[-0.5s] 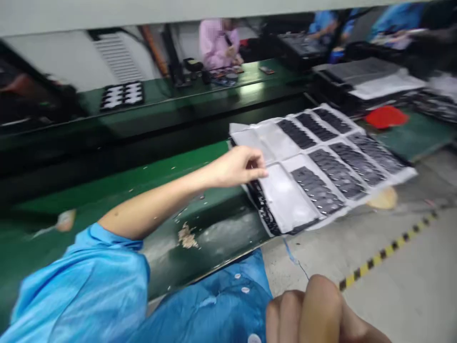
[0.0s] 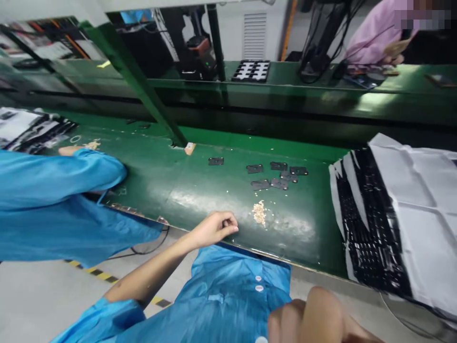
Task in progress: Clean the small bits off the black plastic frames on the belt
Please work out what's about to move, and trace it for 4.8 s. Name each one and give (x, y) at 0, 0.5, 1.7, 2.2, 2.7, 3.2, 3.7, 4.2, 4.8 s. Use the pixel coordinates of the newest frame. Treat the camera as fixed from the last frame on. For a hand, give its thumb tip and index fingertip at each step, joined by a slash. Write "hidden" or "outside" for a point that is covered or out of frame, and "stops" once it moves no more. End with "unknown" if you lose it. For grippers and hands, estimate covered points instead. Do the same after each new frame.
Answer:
black plastic frame: (216, 161) (214, 157) (425, 217) outside outside stops
black plastic frame: hidden hidden hidden hidden hidden hidden (266, 133) (252, 159) (250, 160)
black plastic frame: hidden hidden hidden hidden hidden hidden (284, 130) (287, 130) (306, 167)
left hand: (238, 227)/(235, 229) (213, 166)/(210, 157) (432, 207)/(416, 206) outside outside (274, 131)/(271, 127) (266, 138)/(266, 135) (247, 161)/(247, 161) (239, 175)/(240, 166)

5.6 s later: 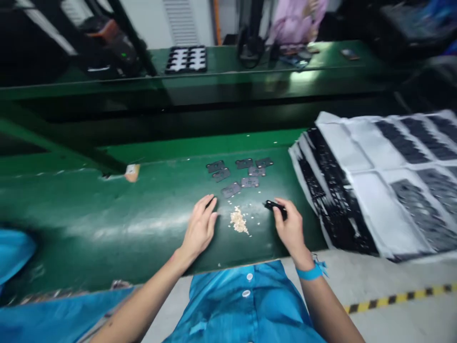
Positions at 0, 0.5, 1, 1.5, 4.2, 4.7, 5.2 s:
black plastic frame: (276, 208) (275, 194) (280, 204) (278, 205) (269, 199) stops
small red plastic bin: hidden hidden hidden hidden hidden (254, 330) (252, 301)
right hand: (280, 207)/(276, 202) (272, 195)/(266, 188) (262, 210)/(251, 203) (280, 210)/(277, 202) unknown

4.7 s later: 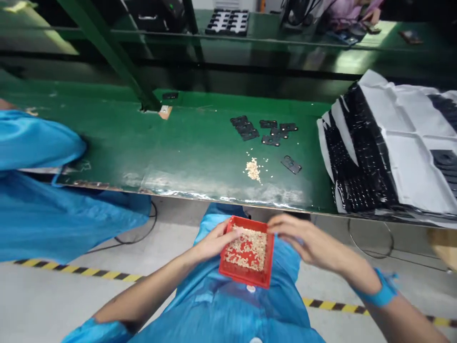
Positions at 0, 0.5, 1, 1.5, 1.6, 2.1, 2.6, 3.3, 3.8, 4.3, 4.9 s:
small red plastic bin: (247, 252) (248, 234) (249, 222) (245, 224) (249, 224) (242, 222) (242, 222) (242, 220) (238, 221) (232, 222) (213, 223)
right hand: (283, 231)/(270, 234) (248, 164)/(243, 150) (246, 208)/(238, 185) (256, 227)/(248, 207) (262, 213)/(255, 192) (242, 237)/(230, 217) (245, 216)/(230, 210) (239, 191)/(242, 164) (244, 212)/(232, 193) (214, 197)/(200, 185) (218, 244)/(211, 237)

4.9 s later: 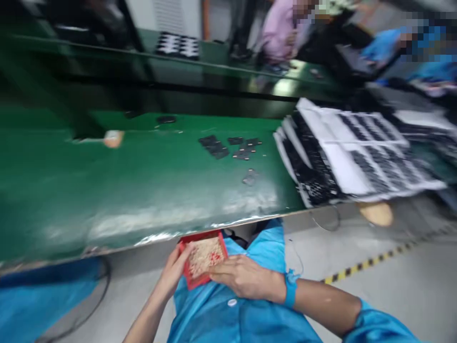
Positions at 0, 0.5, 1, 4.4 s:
small red plastic bin: (204, 257) (289, 271) (352, 315) hidden
left hand: (198, 241)/(198, 244) (299, 249)/(289, 243) (369, 274)/(348, 291) (205, 127)/(201, 121)
right hand: (216, 280)/(205, 275) (311, 256)/(302, 253) (364, 291)/(356, 306) unknown

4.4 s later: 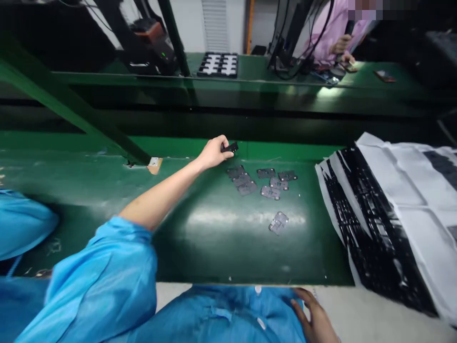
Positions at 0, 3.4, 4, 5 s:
black plastic frame: (229, 148) (221, 220) (248, 225) (242, 226)
left hand: (232, 158)/(229, 153) (220, 225)/(217, 234) (244, 230)/(242, 239) (231, 224)/(228, 239)

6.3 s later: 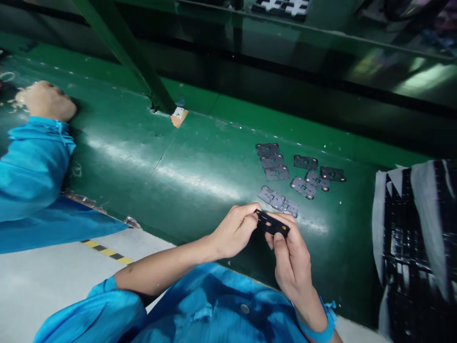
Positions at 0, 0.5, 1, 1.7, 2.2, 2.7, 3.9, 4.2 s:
black plastic frame: (272, 223) (306, 233) (289, 229) (267, 217) (268, 228) (271, 234) (260, 236) (258, 235)
left hand: (257, 214)/(250, 227) (277, 233)/(283, 237) (284, 235)/(291, 220) (264, 222)/(264, 229) (265, 231)/(257, 246) (267, 235)/(256, 252) (251, 223)/(250, 235) (248, 224)/(250, 238)
right hand: (277, 232)/(266, 216) (319, 242)/(309, 229) (303, 237)/(291, 227) (293, 239)/(281, 216) (283, 227)/(277, 224) (287, 228)/(283, 238) (270, 237)/(267, 235) (269, 234)/(266, 234)

